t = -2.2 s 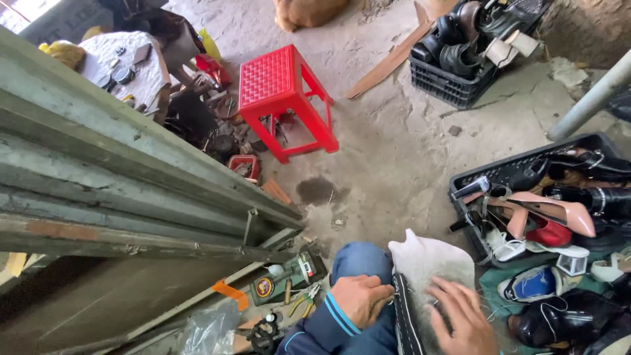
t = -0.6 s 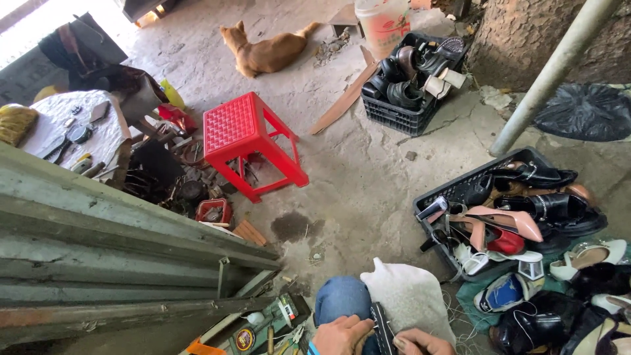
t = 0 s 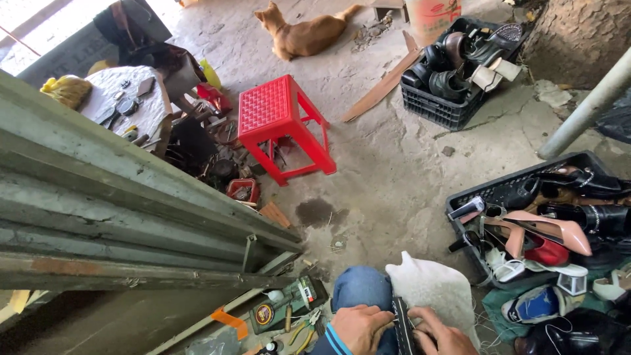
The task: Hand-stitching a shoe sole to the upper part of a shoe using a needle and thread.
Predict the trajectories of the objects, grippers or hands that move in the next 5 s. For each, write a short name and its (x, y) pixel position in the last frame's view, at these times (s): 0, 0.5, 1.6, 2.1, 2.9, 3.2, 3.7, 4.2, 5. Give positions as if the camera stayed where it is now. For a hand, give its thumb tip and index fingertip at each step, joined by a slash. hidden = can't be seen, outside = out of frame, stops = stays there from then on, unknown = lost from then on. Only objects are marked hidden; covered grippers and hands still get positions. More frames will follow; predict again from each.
black shoe sole with white stitching: (403, 330) (404, 330) outside outside outside outside outside outside (438, 353)
stitching awl needle: (388, 322) (382, 325) outside (405, 337) outside (353, 346) outside (389, 319) (396, 313)
white thread: (414, 327) (388, 324) (376, 324) (364, 319) (366, 329) (382, 318) (351, 331) (378, 316) (372, 319)
left hand: (393, 325)/(395, 321) (400, 334)/(363, 337) (391, 350)/outside (398, 329)/(397, 320) (220, 349)/outside (364, 335)/(361, 309) (385, 349)/(397, 331) (373, 336)/(384, 320) (388, 336)/(399, 323)
right hand: (418, 333)/(409, 315) (431, 334)/(416, 306) outside/(415, 330) outside/(419, 339) (466, 348)/(459, 352) (483, 337)/outside outside/(425, 354) outside/(439, 345) outside/(450, 339)

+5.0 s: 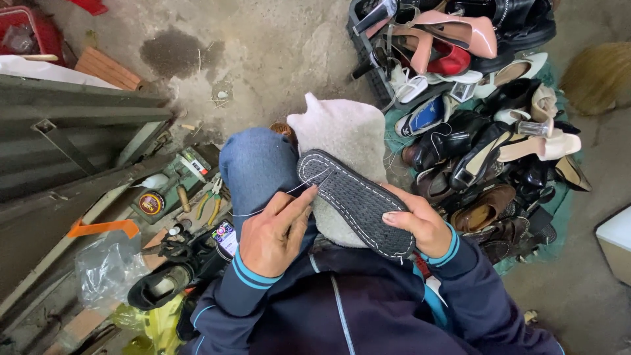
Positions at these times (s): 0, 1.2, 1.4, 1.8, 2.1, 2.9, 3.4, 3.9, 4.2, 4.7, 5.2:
black shoe sole with white stitching: (357, 205) (325, 207) (323, 206) (323, 207) (319, 209) (322, 205) (330, 225) (337, 234) (330, 225) (333, 229) (338, 225)
stitching awl needle: (310, 181) (302, 186) (305, 189) (304, 190) (301, 193) (306, 196) (246, 224) (266, 234) (303, 218) (320, 206) (159, 255)
white thread: (281, 197) (352, 175) (334, 185) (345, 182) (327, 202) (334, 197) (282, 209) (293, 207) (273, 208) (244, 218) (262, 210)
left hand: (303, 210)/(314, 192) (293, 202)/(302, 185) (309, 197)/(305, 186) (301, 196)/(304, 187) (297, 200)/(300, 190) (313, 207)/(305, 193) (279, 224)/(244, 227) (284, 224)/(269, 243) (309, 230)/(309, 224) (310, 197)/(306, 192) (170, 259)/(163, 268)
right hand: (383, 216)/(367, 187) (400, 160)/(412, 135) (336, 186)/(339, 149) (363, 174)/(368, 143) (335, 200)/(333, 198) (343, 194)/(329, 168) (341, 203)/(331, 189) (389, 242)/(376, 249) (329, 240)/(332, 188) (338, 232)/(337, 208) (343, 227)/(341, 199)

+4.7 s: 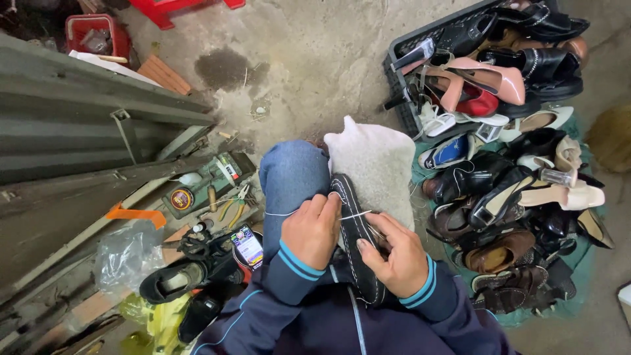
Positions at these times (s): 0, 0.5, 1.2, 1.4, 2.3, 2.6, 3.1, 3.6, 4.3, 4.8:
black shoe sole with white stitching: (357, 239) (363, 236) (361, 236) (359, 236) (369, 235) (369, 234) (365, 235) (360, 224) (376, 220) (341, 234)
stitching awl needle: (347, 217) (186, 245) (340, 231) (342, 236) (349, 212) (352, 210) (342, 215) (343, 213) (341, 207) (306, 225)
white thread: (281, 214) (285, 217) (384, 202) (283, 220) (308, 214) (308, 214) (308, 214) (336, 207) (371, 197) (349, 218)
left hand: (339, 207)/(335, 202) (195, 250)/(187, 259) (333, 219)/(334, 201) (334, 225)/(342, 209) (329, 241)/(341, 218) (333, 237)/(348, 217) (312, 238)/(336, 215) (325, 221)/(348, 208) (331, 222)/(346, 204) (304, 236)/(309, 218)
right hand: (361, 243)/(362, 221) (367, 238)/(366, 213) (445, 197)/(434, 216) (366, 259)/(371, 205) (387, 232)/(372, 218) (383, 230)/(372, 214) (371, 249)/(368, 214) (355, 253)/(365, 213) (377, 205)/(368, 187) (362, 229)/(354, 233)

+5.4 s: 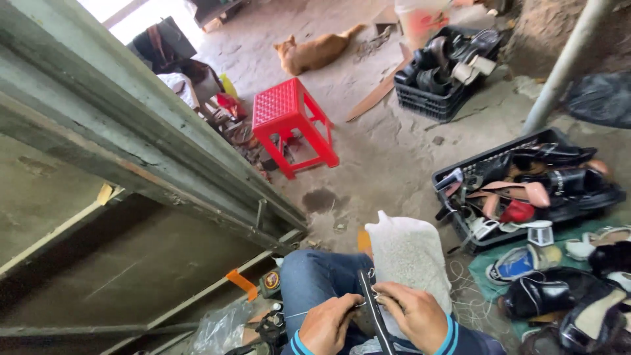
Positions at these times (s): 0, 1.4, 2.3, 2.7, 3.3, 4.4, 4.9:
black shoe sole with white stitching: (376, 316) (358, 302) (364, 272) (363, 247) (364, 271) (366, 279) (362, 290)
stitching awl needle: (357, 304) hidden hidden hidden hidden hidden (325, 292)
white thread: (373, 295) hidden hidden hidden hidden hidden (344, 275)
left hand: (354, 312)/(362, 301) (348, 288)/(344, 298) (353, 265)/(354, 270) (355, 253)/(356, 255) (354, 274)/(354, 279) (360, 304)/(341, 306) (334, 296)/(323, 301)
right hand: (378, 300)/(373, 288) (365, 294)/(360, 291) (373, 270)/(366, 267) (375, 253)/(370, 251) (370, 280)/(366, 277) (377, 284)/(371, 283) (388, 285)/(378, 285)

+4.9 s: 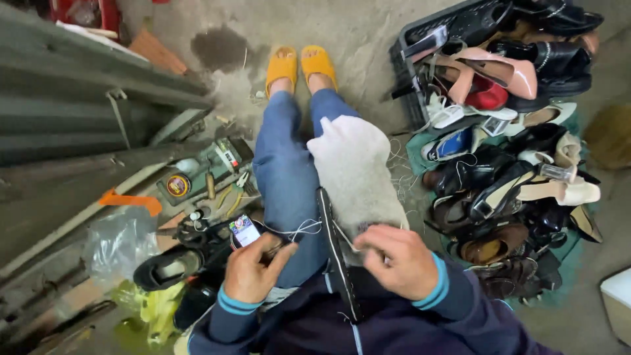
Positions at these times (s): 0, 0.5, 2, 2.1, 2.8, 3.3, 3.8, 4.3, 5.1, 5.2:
black shoe sole with white stitching: (337, 254) (338, 253) (349, 248) (347, 247) (343, 245) (352, 243) (376, 220) (379, 217) (368, 221) (361, 227)
stitching awl needle: (278, 245) (305, 244) (93, 320) (122, 309) (321, 238) (325, 227) (326, 214) (341, 205) (329, 209) (327, 211)
white thread: (306, 229) (295, 232) (237, 251) (243, 256) (279, 233) (275, 234) stops
left hand: (292, 250)/(276, 257) (308, 251)/(297, 265) (68, 303)/(96, 314) (26, 331)/(58, 341) (316, 238)/(320, 224) (318, 237)/(327, 218) (324, 225)/(327, 200) (323, 230)/(332, 206) (301, 231)/(325, 207) (301, 229)/(325, 206)
right hand: (372, 247)/(359, 247) (329, 281)/(340, 220) (359, 254)/(359, 230) (356, 254)/(357, 230) (363, 299)/(365, 234) (365, 286)/(362, 249) (413, 230)/(395, 204) (424, 217)/(401, 206) (380, 265)/(373, 214) (367, 270)/(362, 222)

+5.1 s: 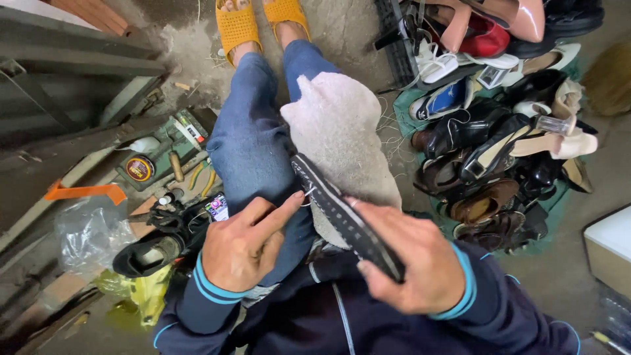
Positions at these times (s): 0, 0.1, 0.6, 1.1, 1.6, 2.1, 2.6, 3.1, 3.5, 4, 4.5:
black shoe sole with white stitching: (347, 217) (339, 226) (320, 238) (324, 242) (315, 245) (311, 244) (343, 232) (347, 217) (341, 212) (339, 207) (338, 204)
stitching awl needle: (305, 195) (302, 198) (281, 201) (284, 202) (279, 207) (243, 234) (261, 231) (308, 238) (295, 202) (281, 206) (283, 209)
white thread: (309, 195) (309, 195) (348, 179) (315, 195) (308, 195) (312, 209) (288, 204) (298, 207) (295, 189) (294, 189) (298, 183)
left hand: (274, 223)/(299, 194) (274, 220)/(299, 192) (274, 211)/(282, 200) (286, 208)/(285, 198) (290, 214)/(283, 207) (279, 245)/(242, 240) (289, 223)/(269, 227) (318, 237)/(314, 234) (299, 200)/(291, 192) (287, 205)/(287, 203) (287, 199)/(293, 188)
right hand: (364, 264)/(354, 205) (349, 272)/(341, 216) (410, 168)/(414, 171) (332, 208)/(332, 208) (321, 201)/(304, 183) (336, 238)/(334, 238) (352, 270)/(350, 209) (367, 246)/(355, 199) (363, 246)/(354, 211) (361, 242)/(357, 209) (358, 240)/(358, 210)

